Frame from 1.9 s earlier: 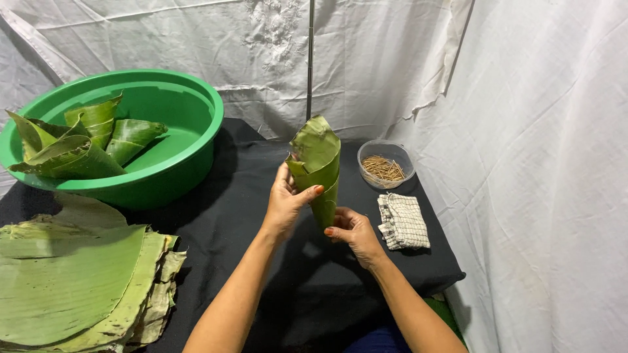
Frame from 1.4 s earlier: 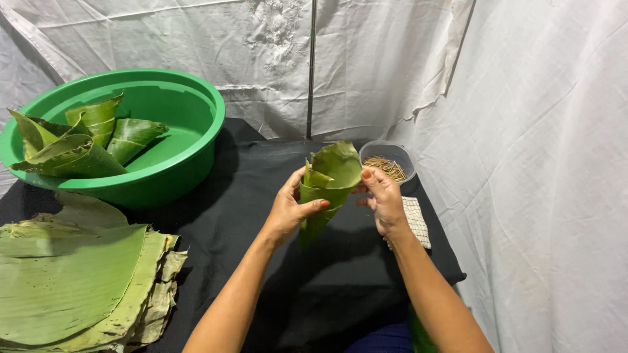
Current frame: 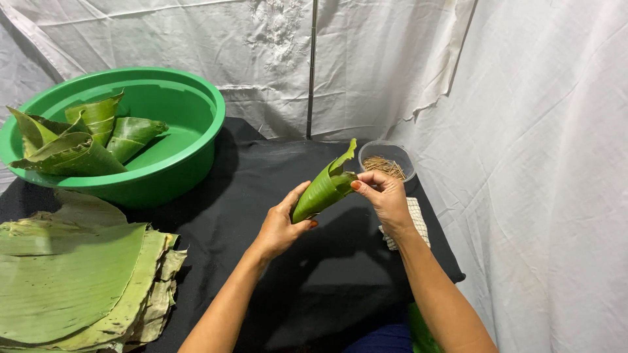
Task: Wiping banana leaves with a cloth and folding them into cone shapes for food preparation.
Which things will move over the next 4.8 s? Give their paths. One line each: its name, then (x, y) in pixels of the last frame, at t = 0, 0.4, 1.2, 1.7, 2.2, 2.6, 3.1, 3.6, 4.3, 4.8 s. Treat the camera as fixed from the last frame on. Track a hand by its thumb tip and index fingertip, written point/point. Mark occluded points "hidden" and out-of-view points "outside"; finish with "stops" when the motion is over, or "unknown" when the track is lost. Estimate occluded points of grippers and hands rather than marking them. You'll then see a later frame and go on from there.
banana leaf cone: (324, 189) (327, 181) (327, 175) (328, 174) (328, 176) (327, 177) (331, 186) (331, 198) stops
left hand: (318, 227)/(311, 183) (307, 219)/(305, 178) (290, 202)/(306, 177) (288, 194)/(309, 175) (288, 196)/(310, 179) (289, 201)/(307, 179) (309, 229)/(310, 183) (318, 236)/(317, 188) stops
right hand: (350, 183)/(351, 179) (361, 168)/(353, 173) (357, 172)/(360, 171) (363, 171)/(364, 173) (366, 190)/(360, 176) (354, 190)/(356, 173) (355, 184)/(363, 163) (357, 181)/(354, 174) stops

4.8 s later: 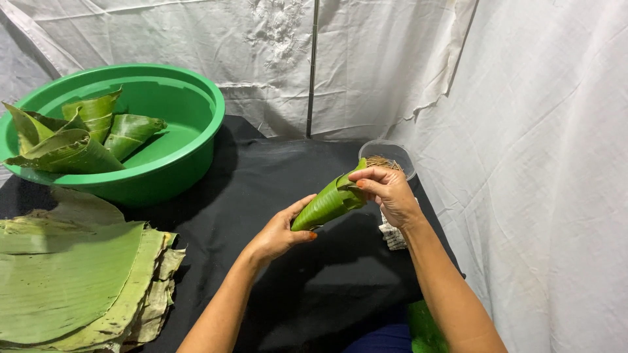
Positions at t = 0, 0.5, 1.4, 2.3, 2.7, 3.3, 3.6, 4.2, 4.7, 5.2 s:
banana leaf cone: (331, 201) (329, 206) (328, 202) (328, 202) (319, 189) (314, 192) (311, 187) (264, 178) (268, 172) (267, 170)
left hand: (316, 238)/(316, 193) (314, 243)/(318, 199) (315, 240)/(315, 200) (313, 237)/(315, 201) (308, 218)/(312, 199) (290, 201)/(302, 197) (288, 223)/(284, 193) (243, 213)/(238, 192) (253, 210)/(241, 186) (253, 209)/(238, 182)
right hand: (355, 182)/(351, 173) (351, 185)/(349, 173) (351, 187)/(351, 168) (349, 179)/(343, 156) (356, 178)/(355, 152) (337, 190)/(340, 177) (336, 182)/(340, 182) (301, 183)/(326, 154) (282, 195)/(284, 195) (311, 190)/(312, 168)

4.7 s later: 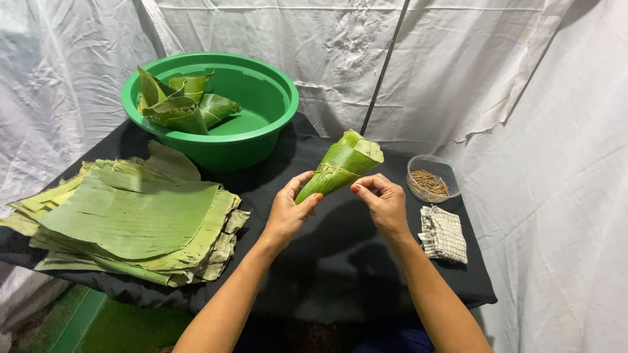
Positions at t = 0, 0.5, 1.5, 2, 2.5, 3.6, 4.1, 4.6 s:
banana leaf cone: (339, 166) (340, 163) (365, 170) (367, 175) (369, 171) (367, 171) (314, 179) (268, 111)
left hand: (320, 196)/(312, 174) (322, 195)/(311, 170) (347, 201)/(345, 196) (347, 198)/(346, 196) (353, 200)/(351, 200) (349, 214)/(339, 190) (284, 208)/(283, 192) (243, 156)/(238, 131)
right hand: (350, 187)/(351, 188) (374, 189)/(379, 170) (372, 177)/(378, 165) (373, 183)/(378, 172) (376, 183)/(380, 174) (374, 181)/(374, 174) (348, 167)/(340, 162) (305, 107)/(309, 89)

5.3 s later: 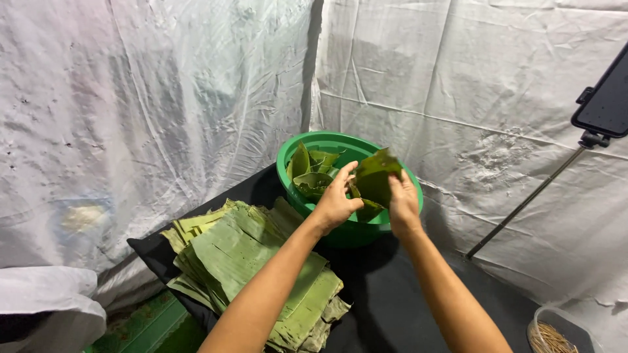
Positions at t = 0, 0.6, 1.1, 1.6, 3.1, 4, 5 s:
banana leaf cone: (375, 180) (341, 188) (337, 188) stops
flat banana leaf piece: (250, 257) (250, 257) (250, 257) (250, 257) (250, 257) (256, 271) (297, 300)
left hand: (360, 207)/(355, 163) (332, 191)/(337, 177) (324, 190)/(321, 185) (327, 195)/(323, 185) (243, 226)/(252, 211) (215, 261)/(210, 234) (246, 268)/(258, 255)
right hand: (392, 174)/(390, 161) (352, 176)/(350, 176) (353, 190)/(348, 186) (355, 195)/(355, 179) (358, 207)/(361, 188) (310, 297)/(312, 274) (347, 340)/(339, 316)

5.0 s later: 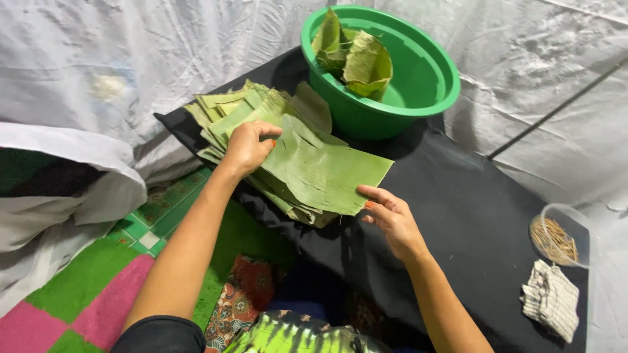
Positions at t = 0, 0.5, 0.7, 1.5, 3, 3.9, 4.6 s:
flat banana leaf piece: (322, 171) (383, 190) (398, 199) (469, 240) stops
white checkered cloth: (551, 300) (551, 300) (551, 300) (551, 300) (483, 235) (461, 207) (487, 220)
left hand: (272, 145)/(283, 133) (328, 167)/(342, 156) (342, 179)/(355, 168) (415, 218)/(427, 207) (410, 222)/(422, 209) stops
right hand: (366, 205)/(360, 187) (421, 228)/(416, 211) (435, 237)/(429, 220) (504, 282)/(503, 265) (484, 271)/(475, 241) (465, 237)/(451, 208) (489, 251)/(472, 226)

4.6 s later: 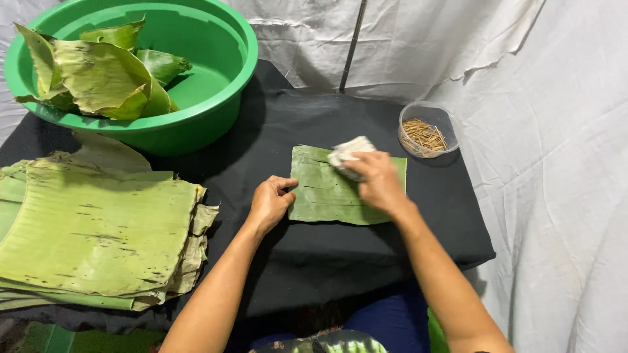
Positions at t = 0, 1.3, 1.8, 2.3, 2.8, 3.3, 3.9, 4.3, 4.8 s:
white checkered cloth: (351, 157) (359, 160) (322, 193) (352, 187) (374, 200) (324, 162) (337, 157) (343, 163) (363, 168)
right hand: (369, 182)/(345, 167) (375, 183)/(352, 171) (348, 213)/(322, 211) (383, 207)/(353, 206) (402, 216)/(374, 214) (345, 182)/(321, 175) (359, 181)/(335, 171) (359, 189)/(338, 175) (363, 196)/(352, 177)

